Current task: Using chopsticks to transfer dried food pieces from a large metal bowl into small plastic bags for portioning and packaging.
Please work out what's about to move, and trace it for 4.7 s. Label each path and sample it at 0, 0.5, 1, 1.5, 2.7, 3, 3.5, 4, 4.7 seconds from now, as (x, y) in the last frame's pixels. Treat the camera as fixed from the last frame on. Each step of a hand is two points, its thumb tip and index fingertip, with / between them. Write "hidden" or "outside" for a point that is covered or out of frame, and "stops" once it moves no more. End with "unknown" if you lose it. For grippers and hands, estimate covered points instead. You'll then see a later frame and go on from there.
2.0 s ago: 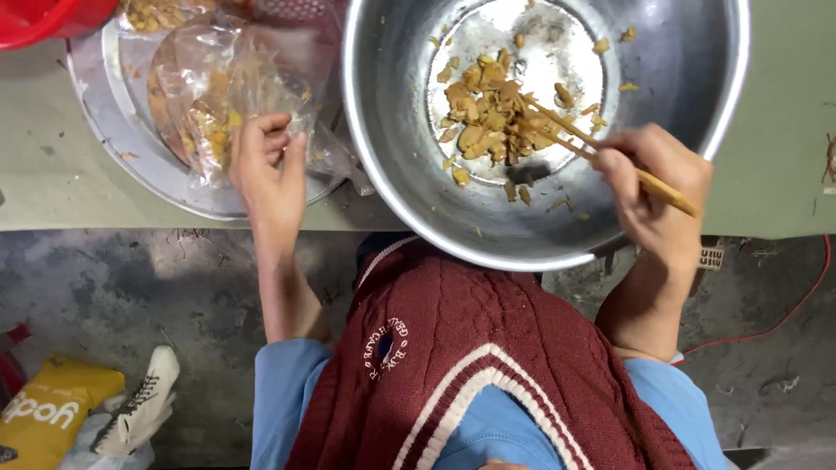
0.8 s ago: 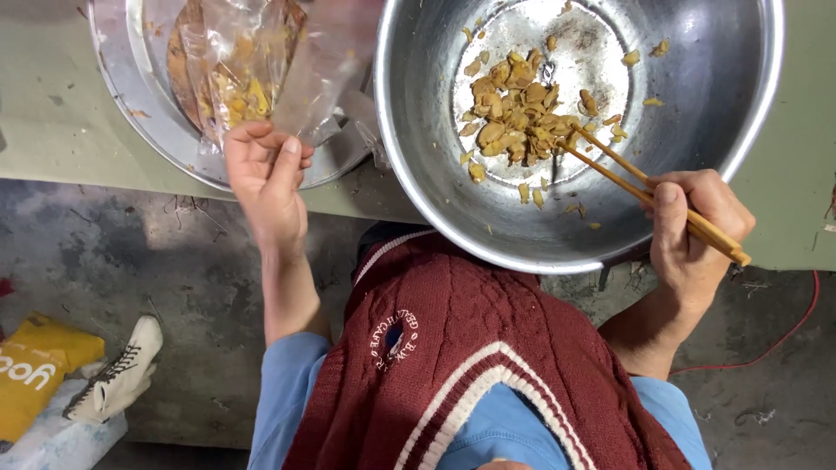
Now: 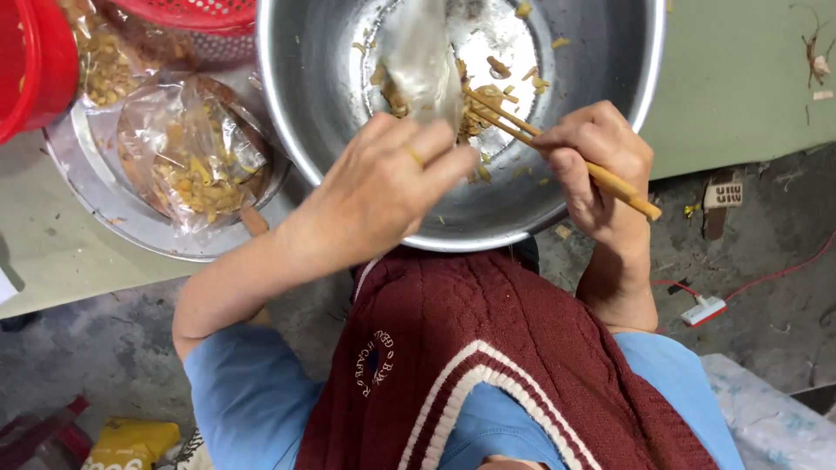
pair of wooden chopsticks: (562, 153) (540, 159) (551, 161) (539, 168) (581, 132) (554, 129) (584, 144) (570, 159) (559, 136)
small clear plastic bag: (425, 63) (469, 96) (483, 125) (455, 110) (409, 71) (407, 75) (387, 67) (389, 78) (395, 84)
left hand: (428, 154)/(459, 161) (460, 171)/(502, 159) (471, 125)/(489, 109) (406, 94)/(446, 73) (402, 86)/(420, 41) (402, 90)/(421, 43) (418, 102)/(436, 49) (388, 94)/(390, 36) (392, 102)/(397, 46)
right hand: (561, 150)/(533, 145) (511, 129)/(503, 118) (503, 128)/(512, 99) (492, 131)/(497, 117) (600, 114)/(573, 118) (569, 110)/(544, 126) (625, 143)/(587, 142) (551, 154)/(558, 154) (545, 125)/(546, 123)

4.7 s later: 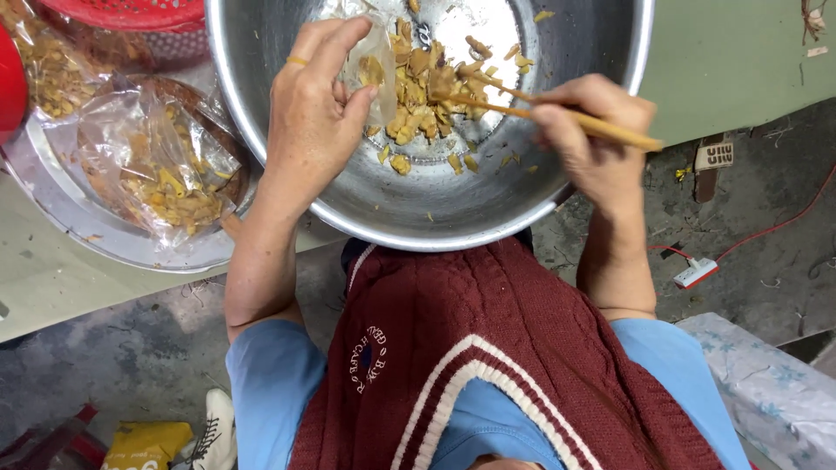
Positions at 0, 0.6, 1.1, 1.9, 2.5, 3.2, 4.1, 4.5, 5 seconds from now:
pair of wooden chopsticks: (551, 114) (580, 133) (601, 97) (586, 147) (598, 112) (580, 106) (633, 133) (587, 118) (573, 105)
left hand: (368, 88)/(367, 25) (388, 91)/(395, 32) (373, 90)/(364, 23) (360, 100)/(362, 36) (371, 97)/(368, 36) (372, 100)/(371, 38) (385, 103)/(385, 37) (379, 101)/(379, 38) (374, 100)/(373, 35)
right hand: (536, 103)/(536, 100) (655, 141)/(591, 137) (614, 76)/(585, 88) (574, 140)/(567, 138) (629, 86)/(578, 103) (599, 77)/(562, 95) (673, 125)/(612, 124) (583, 103)/(568, 114) (572, 93)/(569, 107)

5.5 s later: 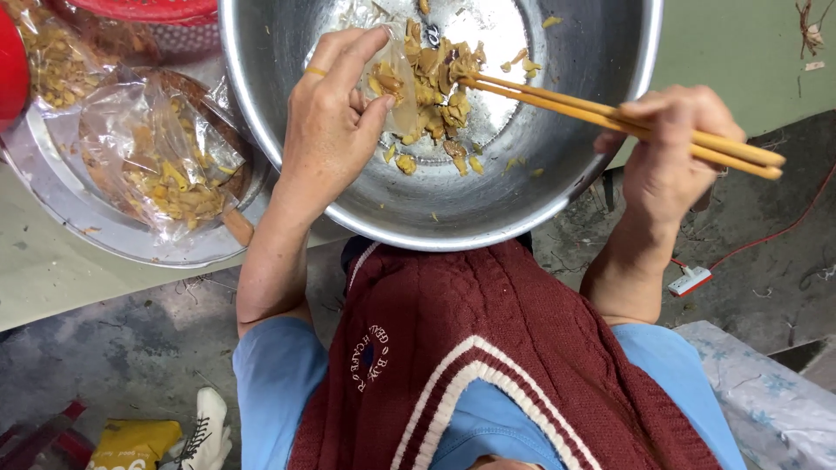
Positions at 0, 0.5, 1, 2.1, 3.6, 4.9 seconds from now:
pair of wooden chopsticks: (620, 121) (609, 163) (562, 155) (569, 98) (632, 38) hidden
small clear plastic bag: (385, 73) (395, 79) (381, 74) (389, 76) (339, 91) (327, 129)
left hand: (384, 100)/(386, 36) (388, 105)/(398, 38) (378, 101)/(380, 36) (384, 99)/(385, 37) (313, 122)/(313, 64) (312, 156)/(299, 105)
right hand: (673, 106)/(628, 112) (662, 186)/(610, 177) (523, 139)/(521, 152) (554, 62)/(530, 94) (602, 8)/(608, 14) unknown

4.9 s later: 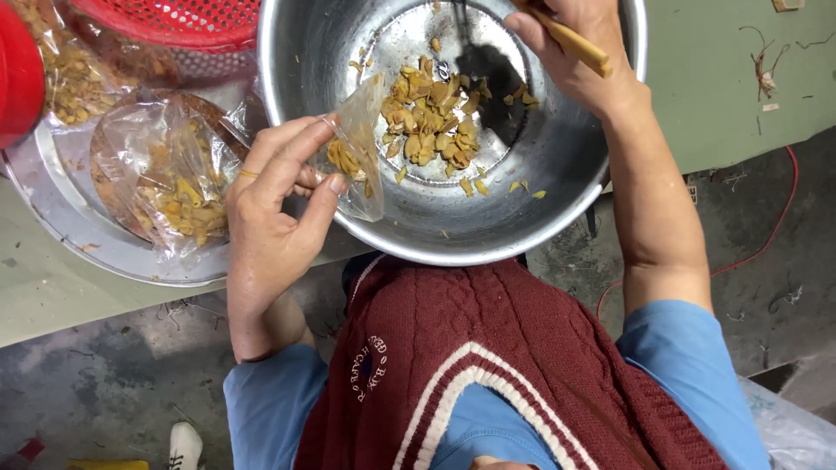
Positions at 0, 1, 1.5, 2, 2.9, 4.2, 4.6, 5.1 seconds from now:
pair of wooden chopsticks: hidden (561, 164) (565, 156) (536, 145) (617, 159) (604, 180) (663, 209) (598, 169)
small clear plastic bag: (353, 150) (359, 147) (358, 149) (364, 154) (368, 150) (373, 151) stops
left hand: (336, 175)/(330, 128) (345, 174)/(341, 125) (345, 176)/(338, 128) (350, 178)/(347, 130) (351, 173)/(350, 126) (355, 174)/(354, 127) stops

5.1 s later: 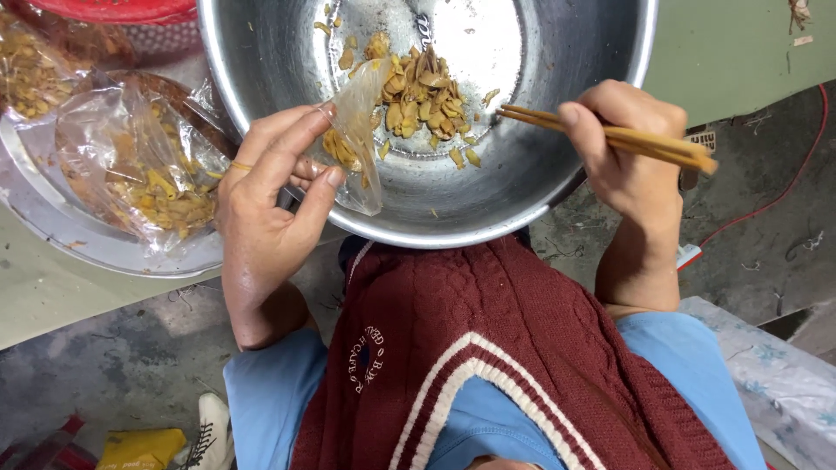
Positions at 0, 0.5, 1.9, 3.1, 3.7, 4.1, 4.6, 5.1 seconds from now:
pair of wooden chopsticks: (606, 137) (566, 156) (552, 133) (637, 196) (457, 60) (457, 92) (493, 123) (484, 167)
small clear plastic bag: (350, 141) (353, 144) (363, 129) (406, 108) (274, 97) (267, 109) (291, 119) (307, 124)
left hand: (334, 168)/(326, 116) (333, 168)/(328, 116) (347, 155)/(343, 100) (380, 130)/(402, 69) (250, 117)/(217, 59) (246, 140)/(212, 85) (279, 147)/(255, 90) (298, 152)/(276, 98)
right hand: (563, 107)/(568, 128) (523, 140)/(534, 164) (516, 126)/(518, 129) (636, 204)/(603, 180) (415, 73)/(425, 64) (416, 92)/(431, 92) (454, 126)/(464, 121) (455, 181)/(451, 169)

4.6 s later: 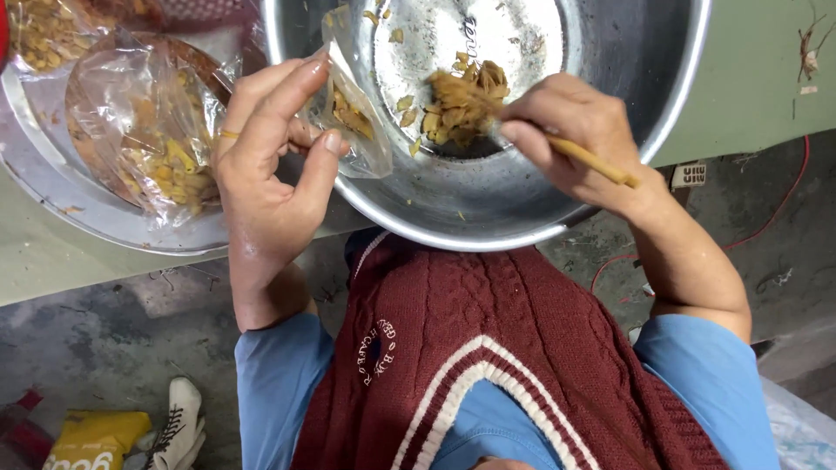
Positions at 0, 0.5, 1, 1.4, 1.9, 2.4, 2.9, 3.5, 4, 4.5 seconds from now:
pair of wooden chopsticks: (538, 133) (522, 175) (519, 148) (560, 150) (658, 122) (613, 201) (620, 156) (604, 144) (621, 130) (648, 120)
small clear plastic bag: (349, 104) (364, 111) (381, 116) (399, 111) (430, 111) (454, 101) (435, 104) (437, 106) stops
left hand: (329, 132)/(321, 71) (347, 140)/(342, 81) (362, 143)/(362, 82) (386, 133)/(395, 74) (413, 136)/(434, 76) (452, 132)/(480, 72) (416, 126)/(439, 63) (422, 129)/(442, 68) (426, 132)/(448, 74) (428, 134)/(446, 76)
right hand: (501, 132)/(506, 128) (493, 186)/(487, 173) (490, 159)/(485, 148) (520, 159)/(529, 138) (689, 83)/(631, 107) (591, 207)/(585, 198) (589, 144)/(589, 136) (577, 131)/(580, 132) (617, 110)/(601, 123) (680, 88)/(628, 110)

